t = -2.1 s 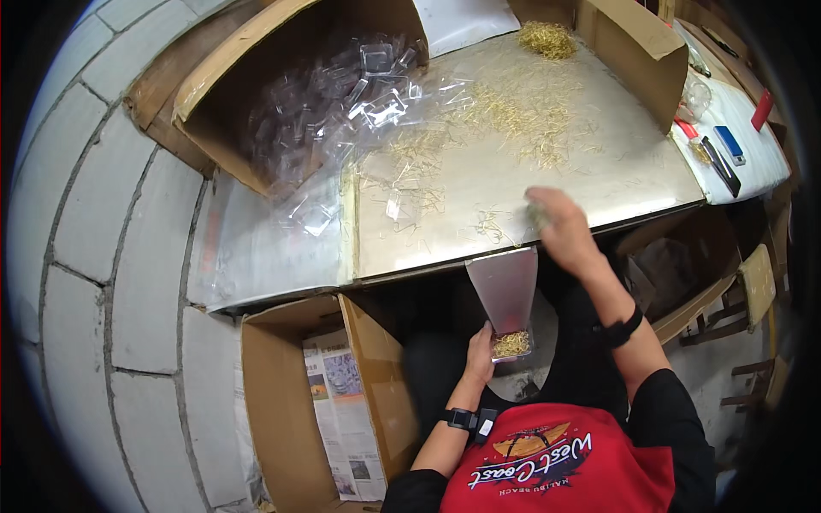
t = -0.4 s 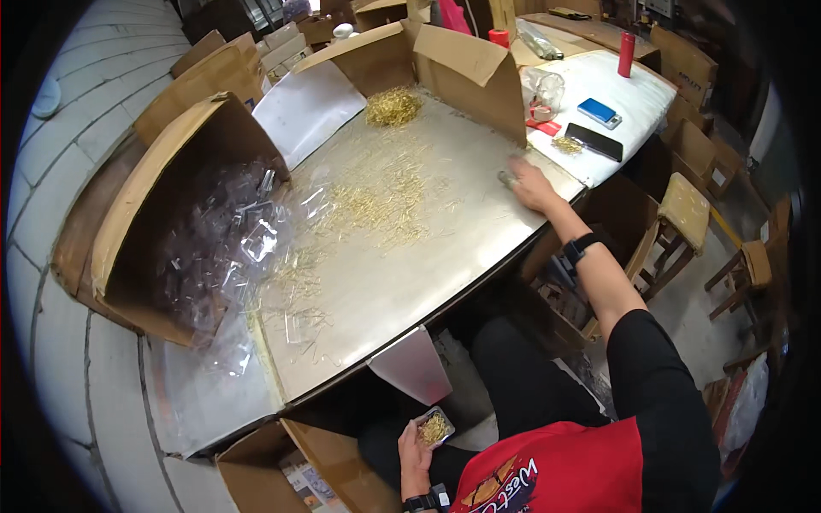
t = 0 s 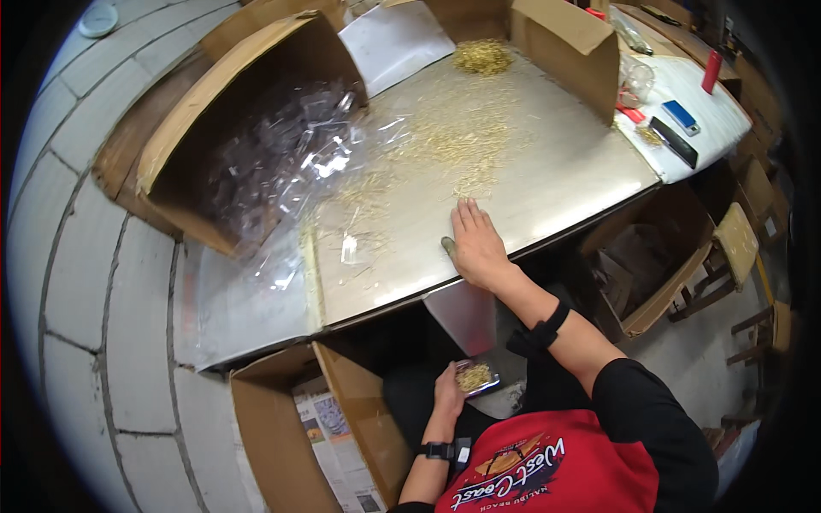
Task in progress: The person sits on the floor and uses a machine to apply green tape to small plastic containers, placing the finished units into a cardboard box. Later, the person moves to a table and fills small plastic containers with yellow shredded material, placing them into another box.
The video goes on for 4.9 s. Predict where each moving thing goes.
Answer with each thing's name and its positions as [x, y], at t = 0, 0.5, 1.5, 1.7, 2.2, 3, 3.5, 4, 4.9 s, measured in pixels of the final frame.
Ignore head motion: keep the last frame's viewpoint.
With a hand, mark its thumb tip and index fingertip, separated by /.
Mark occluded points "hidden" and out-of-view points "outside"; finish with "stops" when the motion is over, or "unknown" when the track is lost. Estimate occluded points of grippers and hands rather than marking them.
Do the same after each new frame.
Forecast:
small clear plastic container: [476, 377] [490, 364] [491, 363] [493, 361] [477, 390] [471, 360] [465, 363] [449, 381] [484, 366]
left hand: [452, 363]/[469, 362] [468, 350]/[483, 346] [470, 350]/[485, 345] [471, 345]/[484, 341] [460, 368]/[477, 370] [444, 345]/[461, 340] [450, 354]/[458, 343] [444, 374]/[444, 363] [458, 354]/[475, 352]
right hand: [447, 241]/[459, 210] [426, 240]/[425, 208] [427, 285]/[411, 267] [467, 323]/[448, 308] [509, 361]/[500, 350] [492, 351]/[485, 335] [487, 382]/[481, 377] [455, 333]/[445, 323] [440, 245]/[429, 226]

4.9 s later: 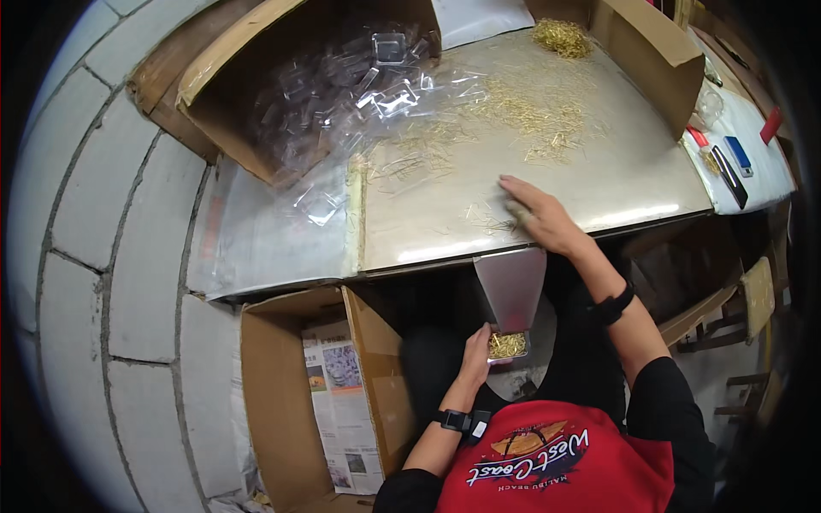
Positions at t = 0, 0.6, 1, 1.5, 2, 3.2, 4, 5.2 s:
small clear plastic container: [508, 345] [512, 346] [516, 340] [503, 365] [500, 341] [286, 339] hidden hidden
bunch of loose gold pins: [539, 118] [539, 118] [539, 118] [539, 118] [539, 118] [539, 118] [539, 118] [504, 174]
left hand: [486, 326]/[502, 328] [493, 323]/[509, 325] [496, 316]/[509, 313] [485, 340]/[503, 346] [481, 332]/[493, 316] [260, 337]/[278, 325] [382, 330]/[383, 329] [416, 279]/[405, 264]
right hand: [505, 209]/[496, 187] [493, 218]/[477, 209] [508, 279]/[494, 255] [548, 344]/[537, 325] [527, 365]/[526, 352] [553, 302]/[544, 293] [523, 323]/[507, 311] [517, 182]/[519, 156]

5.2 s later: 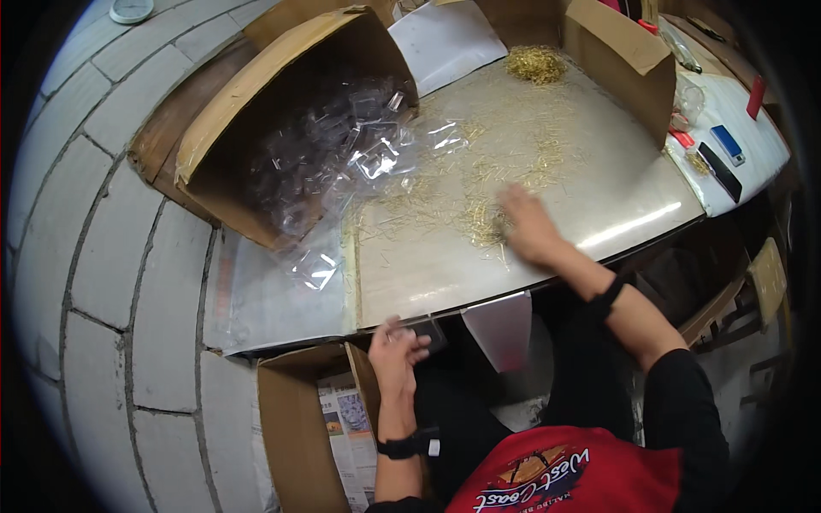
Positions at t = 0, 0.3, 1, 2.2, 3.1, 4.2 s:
small clear plastic container: [422, 336] [457, 390] [517, 373] [519, 377] [511, 390] [499, 388]
bunch of loose gold pins: [488, 221] [500, 200] [496, 251] [520, 375] [507, 391] [497, 389]
left hand: [410, 332]/[400, 318] [448, 389]/[450, 373] [490, 356]/[506, 353] [506, 366]/[515, 361] [493, 372]/[509, 373] [486, 375]/[495, 365]
right hand: [499, 228]/[499, 200] [490, 233]/[490, 204] [481, 262]/[484, 235] [513, 295]/[509, 268] [530, 402]/[513, 394] [513, 368]/[508, 362]

